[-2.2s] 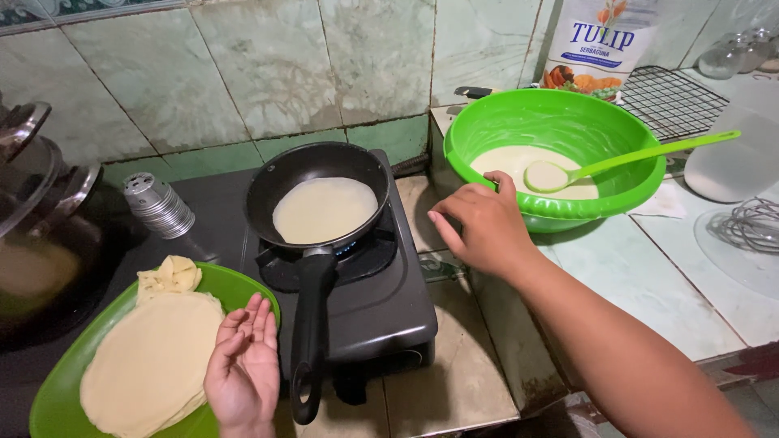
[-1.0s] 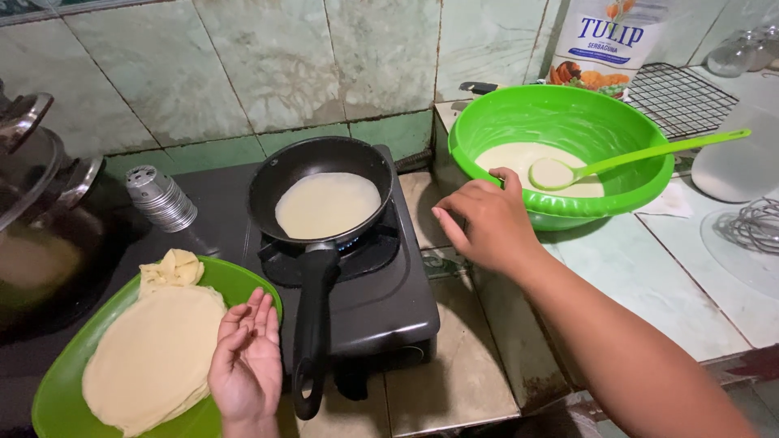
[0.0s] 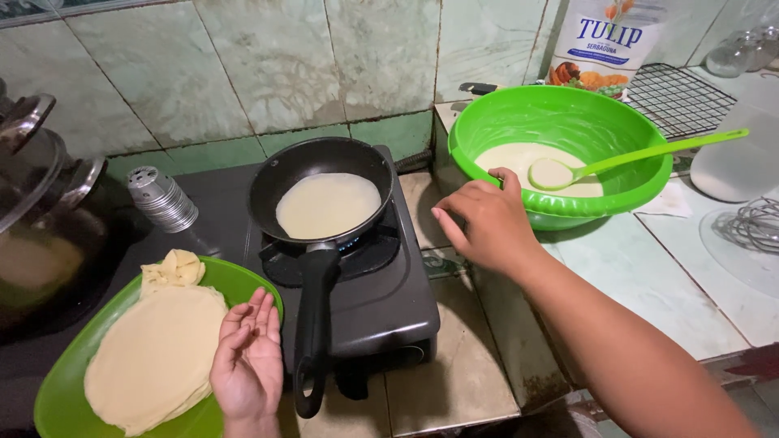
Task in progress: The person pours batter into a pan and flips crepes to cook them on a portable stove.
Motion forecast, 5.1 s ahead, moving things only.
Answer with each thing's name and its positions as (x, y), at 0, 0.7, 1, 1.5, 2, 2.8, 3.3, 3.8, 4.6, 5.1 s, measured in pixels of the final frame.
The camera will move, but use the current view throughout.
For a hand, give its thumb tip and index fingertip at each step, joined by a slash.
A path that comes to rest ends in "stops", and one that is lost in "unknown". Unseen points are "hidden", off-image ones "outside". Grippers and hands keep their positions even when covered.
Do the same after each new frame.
green plate with stacked crepes: (156, 359) (156, 359) (156, 359) (156, 359) (156, 359) (156, 359) (156, 359) (156, 359) (156, 359) (136, 387)
left hand: (240, 329)/(246, 301) (239, 329)/(236, 299) (241, 330)/(200, 296) (237, 328)/(185, 310) (244, 327)/(245, 297) (246, 325)/(248, 296) (248, 325)/(251, 297) (256, 323)/(252, 299) outside outside

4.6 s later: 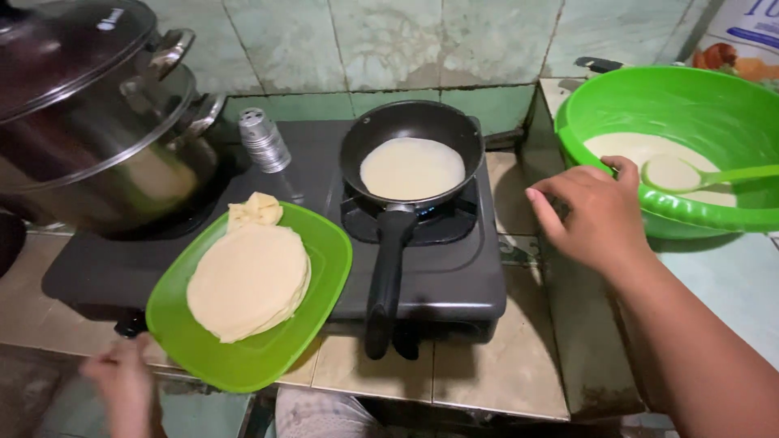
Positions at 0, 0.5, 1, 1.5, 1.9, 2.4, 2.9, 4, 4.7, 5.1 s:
left hand: (138, 338)/(118, 355) (202, 366)/(202, 361) (169, 357)/(150, 332) (184, 360)/(162, 327) (184, 365)/(158, 340) (191, 362)/(174, 333) (184, 361)/(175, 331) (164, 385)/(187, 351) (160, 381)/(199, 331) (176, 385)/(132, 364)

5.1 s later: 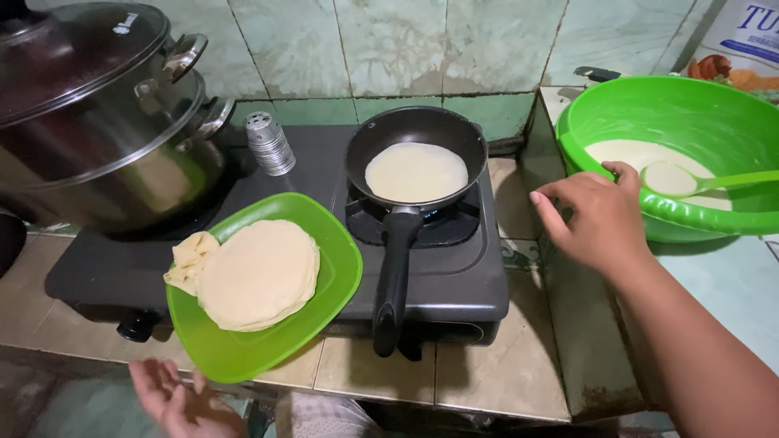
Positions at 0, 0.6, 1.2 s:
left hand: (181, 386)/(137, 365) (172, 380)/(157, 365) (248, 380)/(256, 365)

